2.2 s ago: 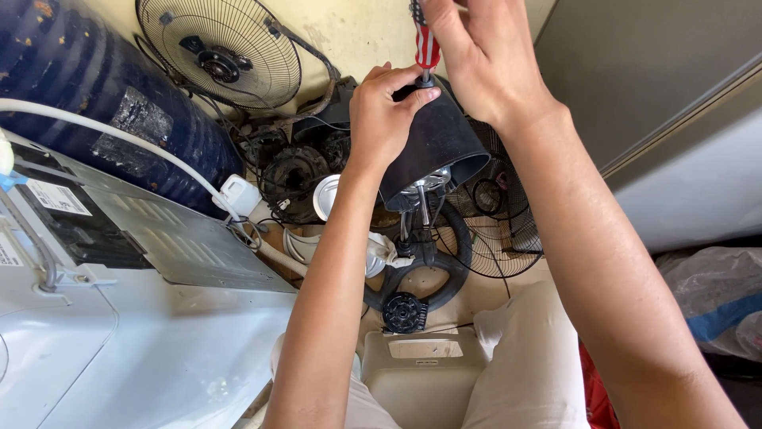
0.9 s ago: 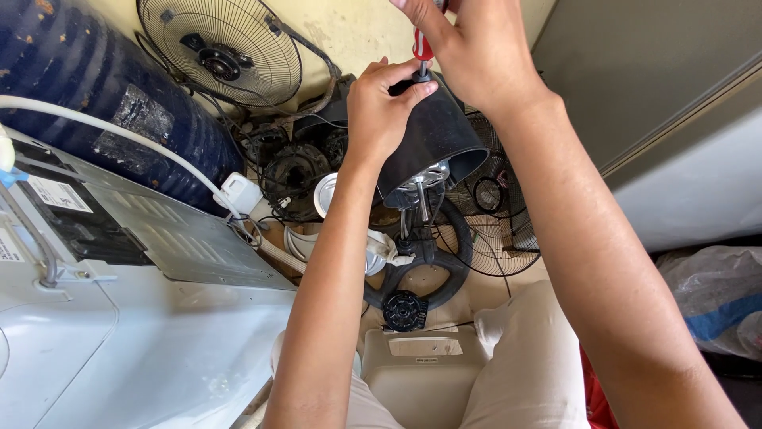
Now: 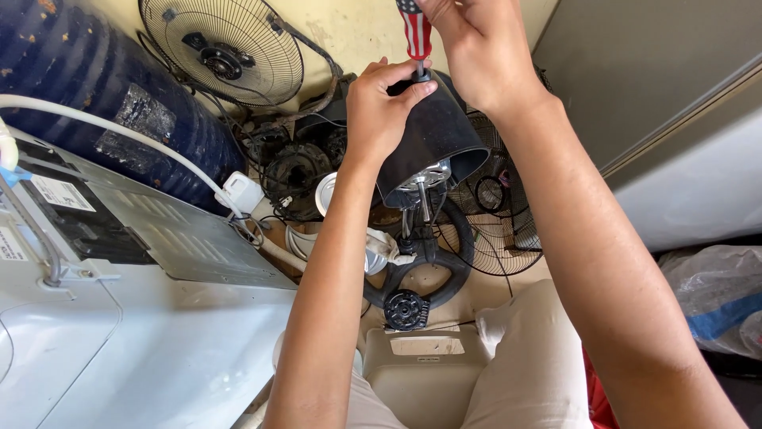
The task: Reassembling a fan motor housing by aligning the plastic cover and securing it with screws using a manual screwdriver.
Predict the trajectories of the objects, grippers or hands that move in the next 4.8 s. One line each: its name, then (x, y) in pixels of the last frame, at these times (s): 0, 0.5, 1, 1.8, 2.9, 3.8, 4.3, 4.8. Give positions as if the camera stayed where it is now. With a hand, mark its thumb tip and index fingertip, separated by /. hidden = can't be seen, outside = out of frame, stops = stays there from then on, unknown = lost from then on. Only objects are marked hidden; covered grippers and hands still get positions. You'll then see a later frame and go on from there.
red and white flag-pattern screwdriver: (417, 32) (424, 35) (423, 36) (415, 40) (415, 37) (507, 132) (487, 169) (489, 186)
right hand: outside/(427, 6) outside outside/(419, 11) (403, 1)/(408, 2) (417, 10)/(410, 9) (493, 87)/(492, 73) (461, 108)/(453, 104) (436, 118)/(440, 106)

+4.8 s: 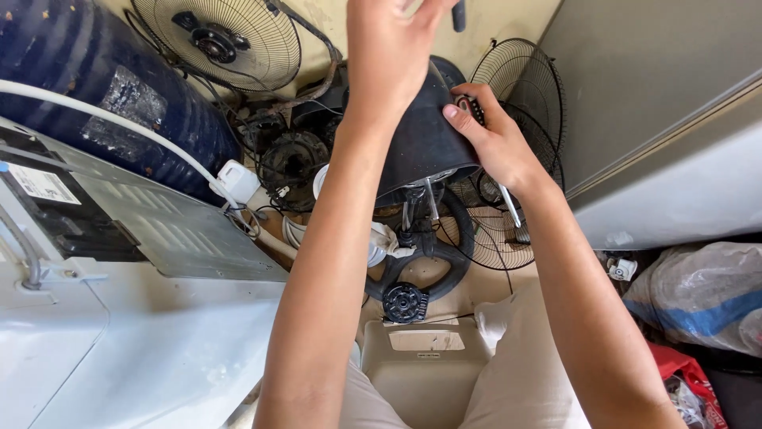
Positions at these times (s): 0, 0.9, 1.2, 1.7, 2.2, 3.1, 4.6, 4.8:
red and white flag-pattern screwdriver: (500, 181) (498, 148) (499, 160) (498, 162) (499, 172) (489, 177) (510, 71) (461, 32)
black plastic motor housing cover: (429, 133) (430, 144) (434, 155) (431, 147) (426, 149) (428, 152) (435, 103) (433, 110)
black oscillation knob: (426, 56) (409, 68) (426, 81) (409, 67) (388, 54) (424, 59) (438, 56) (430, 54)
right hand: (446, 106)/(449, 93) (484, 165)/(473, 139) (479, 174)/(475, 151) (478, 169)/(473, 152) (480, 177)/(476, 167) (472, 185)/(464, 172) (459, 106)/(486, 44) (432, 50)/outside

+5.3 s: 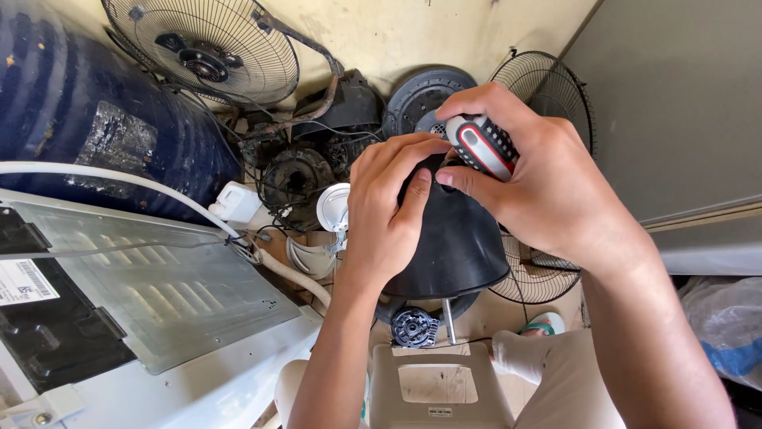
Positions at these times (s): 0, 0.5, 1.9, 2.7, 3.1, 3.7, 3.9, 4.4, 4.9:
red and white flag-pattern screwdriver: (482, 147) (487, 145) (487, 137) (514, 193) (521, 197) (523, 197) (521, 197) (545, 221) (489, 396)
black plastic motor housing cover: (450, 236) (448, 225) (439, 204) (455, 220) (452, 231) (446, 229) (444, 230) stops
left hand: (424, 169)/(449, 150) (426, 165)/(453, 146) (422, 273)/(384, 223) (448, 291)/(442, 211) (453, 180)/(453, 156) (448, 206)/(449, 161) (451, 216)/(451, 166) (388, 258)/(357, 174) (450, 341)/(447, 319)
right hand: (447, 177)/(445, 122) (459, 171)/(447, 127) (449, 179)/(454, 133) (449, 157)/(451, 143) (456, 162)/(450, 151) (446, 164)/(451, 161) (441, 165)/(455, 159) (483, 151)/(490, 164) (519, 286)/(519, 278)

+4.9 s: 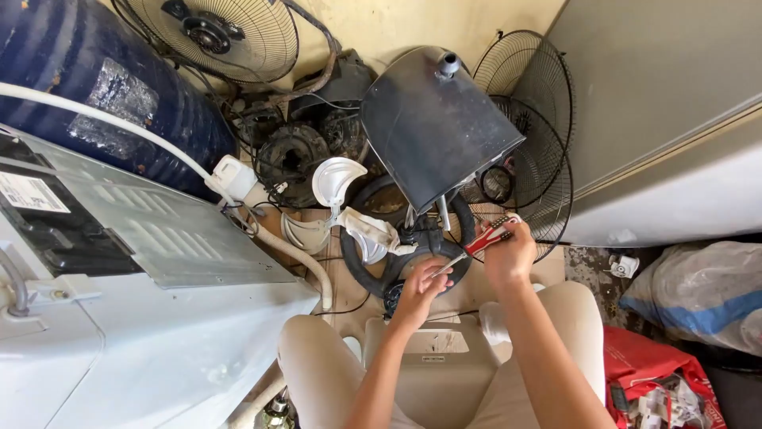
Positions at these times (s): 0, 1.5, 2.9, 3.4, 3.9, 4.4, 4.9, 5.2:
red and white flag-pattern screwdriver: (481, 242) (417, 248) (422, 283) (414, 269) (413, 259) stops
round black perforated motor plate: (396, 299) (396, 299) (396, 299) (396, 299) (408, 307) (407, 292) (368, 229) (342, 227)
left hand: (442, 276)/(439, 261) (360, 243)/(366, 242) (344, 240)/(350, 237) (359, 226)/(364, 225) (357, 223)/(363, 221) (337, 220)/(343, 219) (350, 235)/(349, 232) (321, 232)/(322, 229)
right hand: (506, 227)/(506, 222) (444, 275)/(437, 268) (450, 314)/(458, 300) (440, 306)/(448, 293) (412, 305)/(420, 287) (413, 286)/(410, 279) (401, 226)/(398, 218) (444, 236)/(441, 233)

